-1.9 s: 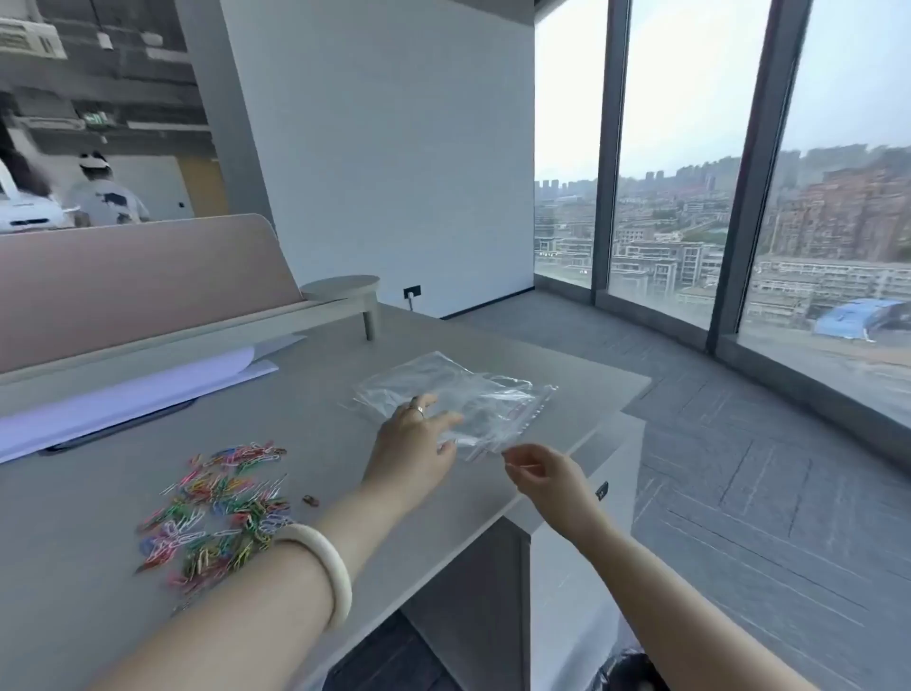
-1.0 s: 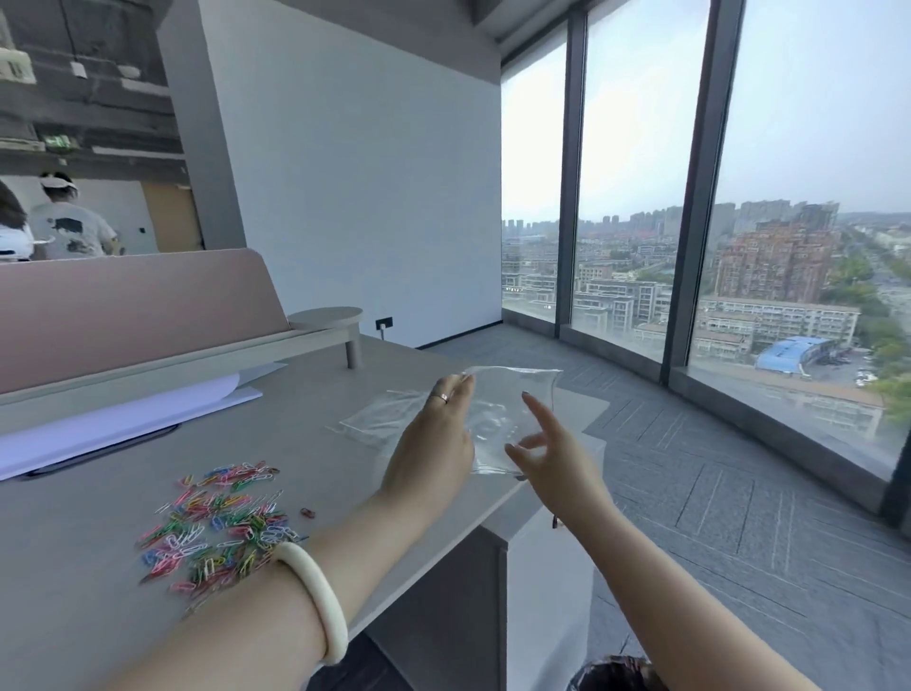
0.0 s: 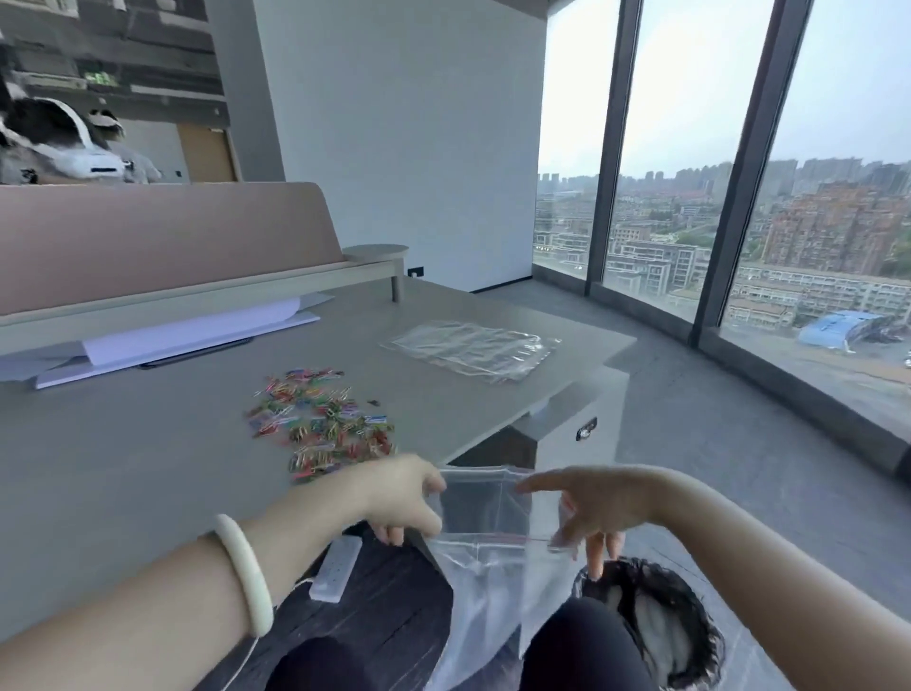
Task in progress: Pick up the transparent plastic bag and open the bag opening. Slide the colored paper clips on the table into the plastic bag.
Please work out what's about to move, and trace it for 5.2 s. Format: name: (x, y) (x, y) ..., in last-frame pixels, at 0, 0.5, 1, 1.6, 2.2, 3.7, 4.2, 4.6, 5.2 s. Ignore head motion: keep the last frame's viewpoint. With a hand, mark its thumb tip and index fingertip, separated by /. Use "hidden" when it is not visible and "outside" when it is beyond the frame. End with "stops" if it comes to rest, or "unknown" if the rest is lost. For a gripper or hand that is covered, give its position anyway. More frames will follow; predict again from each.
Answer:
transparent zip plastic bag: (487, 570) (436, 579) (408, 571) (412, 592) (397, 605) (412, 591) (397, 584) (401, 582) (403, 603)
pile of colored paper clips: (320, 423) (320, 423) (320, 423) (320, 423) (320, 423) (320, 432) (312, 423) (304, 418) (315, 451)
left hand: (433, 521)/(450, 476) (384, 556)/(409, 529) (370, 544)/(357, 547) (364, 560)/(394, 521) (372, 521)/(383, 530) (351, 433)/(369, 413) (368, 453)/(398, 456) (388, 459)/(419, 458) (347, 435)/(381, 436)
right hand: (547, 524)/(519, 472) (495, 550)/(458, 501) (457, 550)/(434, 504) (453, 537)/(461, 501) (455, 566)/(452, 484) (442, 539)/(457, 457) (428, 533)/(443, 460) (425, 518)/(446, 481) (429, 542)/(450, 472)

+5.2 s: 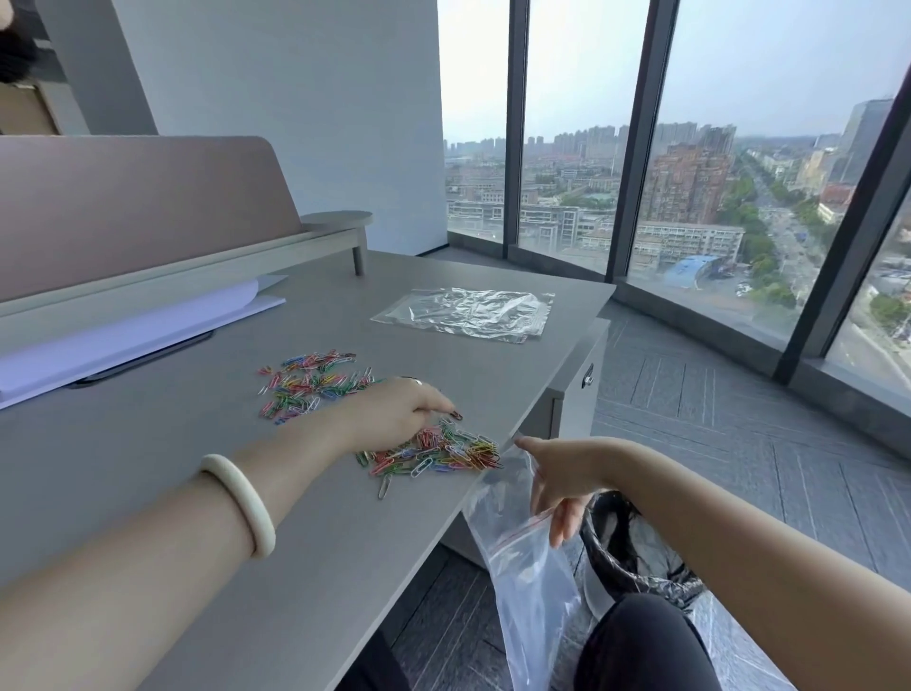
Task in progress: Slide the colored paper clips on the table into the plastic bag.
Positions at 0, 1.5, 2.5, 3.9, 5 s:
transparent zip plastic bag: (524, 567) (519, 541) (524, 564) (520, 569) (529, 539)
pile of colored paper clips: (391, 435) (348, 403) (347, 415) (344, 416) (337, 403)
left hand: (432, 411)/(461, 406) (484, 449)/(511, 446) (476, 483)/(491, 466) (467, 504)/(480, 459) (435, 399)/(450, 391)
right hand: (536, 501)/(521, 431) (535, 479)/(519, 422) (531, 483)/(509, 453) (546, 499)/(517, 431) (551, 473)/(521, 413)

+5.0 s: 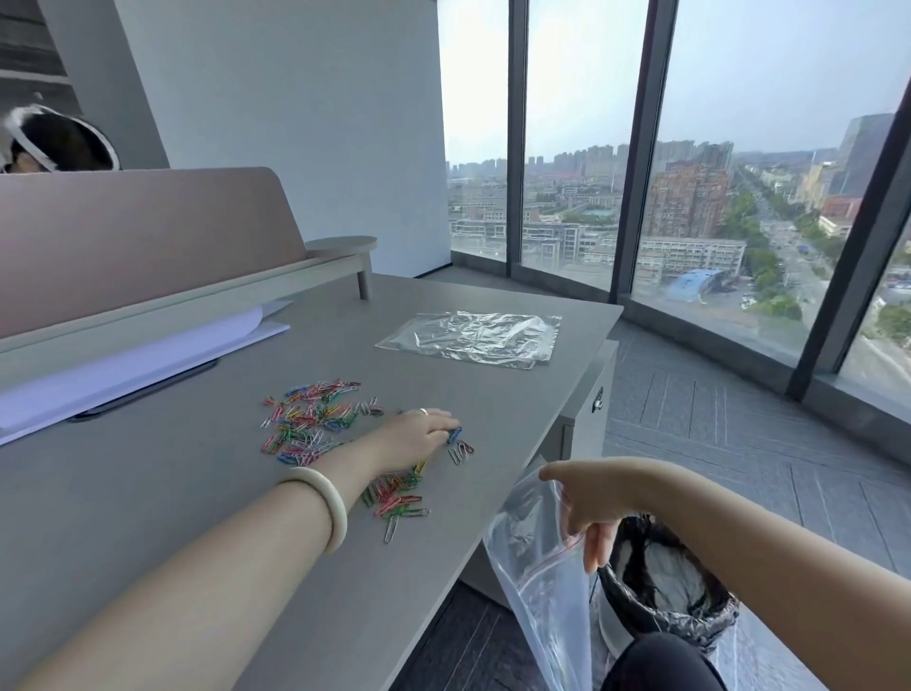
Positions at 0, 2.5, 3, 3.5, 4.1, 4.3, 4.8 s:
transparent zip plastic bag: (545, 584) (536, 600) (532, 609) (539, 606) (547, 610) (549, 603) (542, 613)
pile of colored paper clips: (342, 439) (348, 443) (329, 441) (325, 443) (326, 442) (316, 440) (319, 438)
left hand: (443, 432)/(459, 422) (417, 454)/(441, 468) (476, 476)/(505, 470) (493, 480)/(532, 473) (457, 518)/(446, 469) (483, 519)/(476, 473) (447, 475)/(468, 439)
right hand: (567, 512)/(533, 446) (542, 515)/(526, 508) (549, 536)/(536, 519) (559, 535)/(547, 521) (575, 518)/(560, 463) (572, 515)/(553, 466) (563, 513)/(551, 478)

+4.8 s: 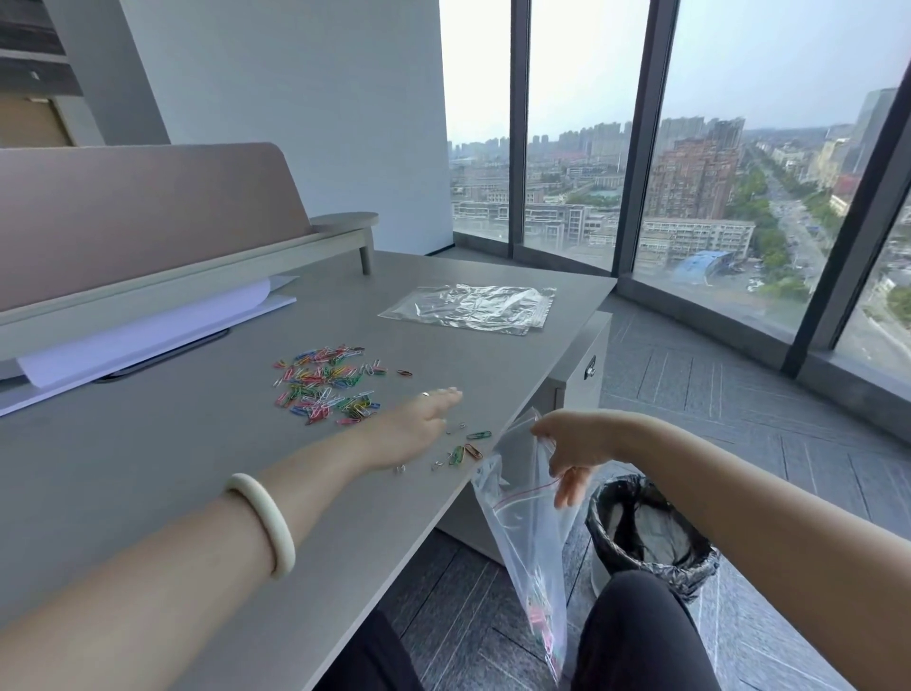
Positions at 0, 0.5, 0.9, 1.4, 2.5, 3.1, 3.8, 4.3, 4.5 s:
transparent zip plastic bag: (527, 539) (524, 540) (524, 538) (524, 533) (519, 530) (525, 494) (521, 493) (519, 510) (516, 500)
pile of colored paper clips: (327, 385) (329, 389) (327, 388) (323, 382) (326, 373) (421, 440) (440, 454) (430, 436) (434, 443)
left hand: (442, 418)/(462, 388) (445, 478)/(439, 436) (459, 430)/(461, 402) (411, 402)/(426, 379) (449, 431)/(453, 437) (312, 357)/(310, 342) (391, 360)/(400, 351) (406, 368)/(420, 355) (347, 363)/(351, 350)
right hand: (547, 453)/(538, 426) (538, 445)/(537, 434) (540, 440)/(536, 423) (548, 455)/(529, 410) (539, 448)/(523, 407) (551, 448)/(529, 401) (536, 425)/(531, 395) (539, 445)/(526, 404) (539, 449)/(513, 410)

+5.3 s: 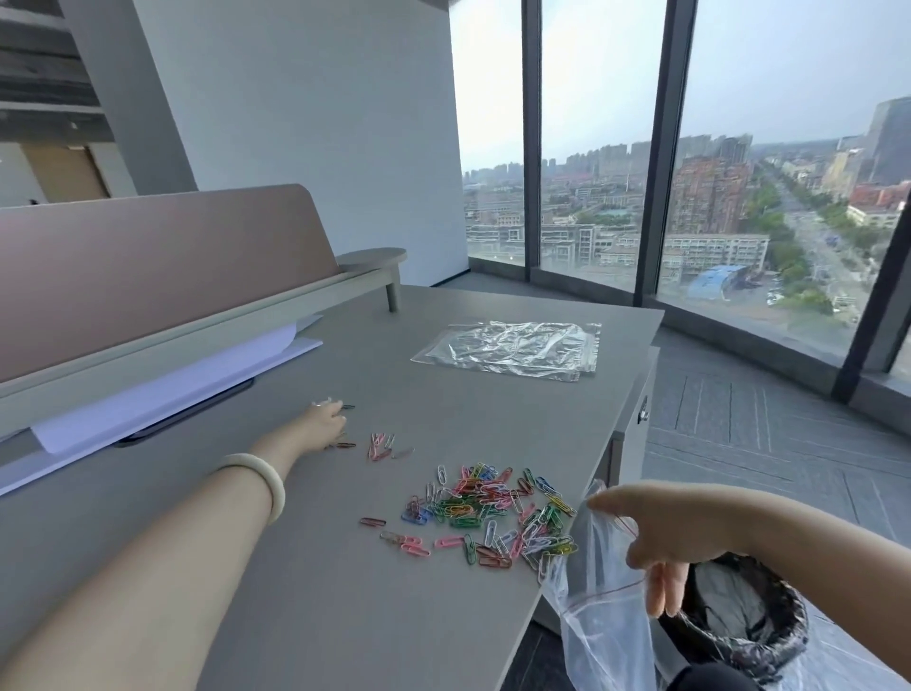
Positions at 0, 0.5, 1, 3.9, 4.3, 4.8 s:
transparent zip plastic bag: (602, 606) (598, 617) (601, 648) (594, 649) (586, 658) (589, 659)
pile of colored paper clips: (481, 513) (484, 510) (511, 516) (508, 524) (521, 524) (490, 515)
left hand: (336, 418)/(333, 401) (364, 440)/(356, 433) (490, 485)/(484, 470) (497, 489)/(497, 460) (524, 522)/(543, 494) (530, 532)/(559, 511)
right hand: (625, 537)/(582, 476) (626, 543)/(584, 476) (616, 579)/(603, 558) (612, 578)/(591, 545) (597, 533)/(593, 544) (583, 554)/(587, 550)

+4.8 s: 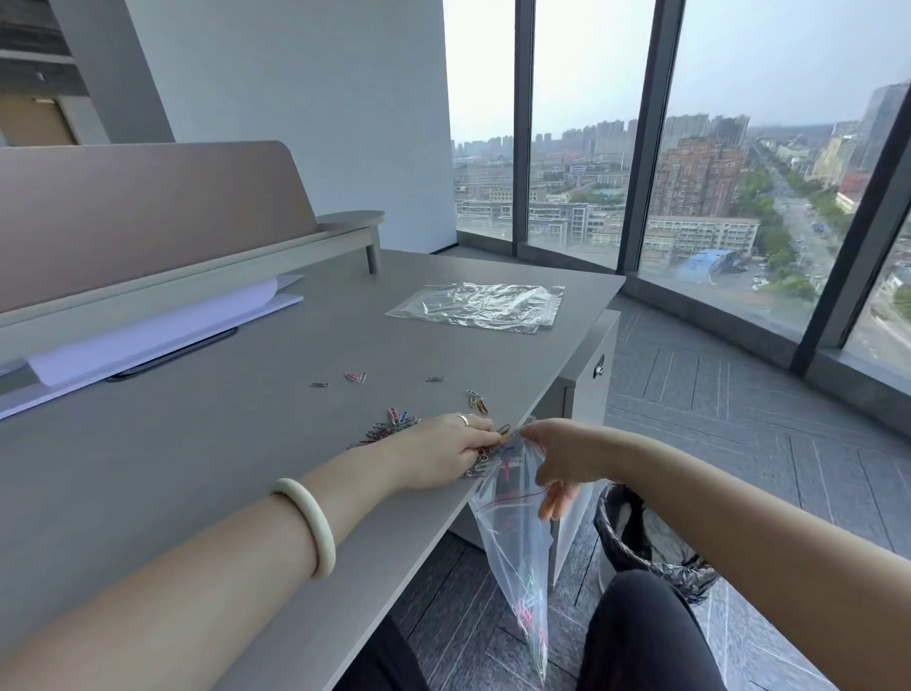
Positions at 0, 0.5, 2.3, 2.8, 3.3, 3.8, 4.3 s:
pile of colored paper clips: (441, 432) (453, 445) (414, 444) (392, 434) (470, 419) (404, 433) (445, 436)
left hand: (473, 443)/(501, 430) (438, 456)/(460, 430) (439, 491)/(452, 448) (480, 467)/(509, 442) (469, 412)/(483, 399) (369, 424)/(384, 403) (434, 444)/(443, 414)
right hand: (513, 456)/(522, 461) (522, 448)/(528, 451) (517, 452)/(517, 447) (517, 431)/(530, 447) (537, 454)/(533, 425) (520, 438)/(523, 442) (507, 436)/(515, 443)

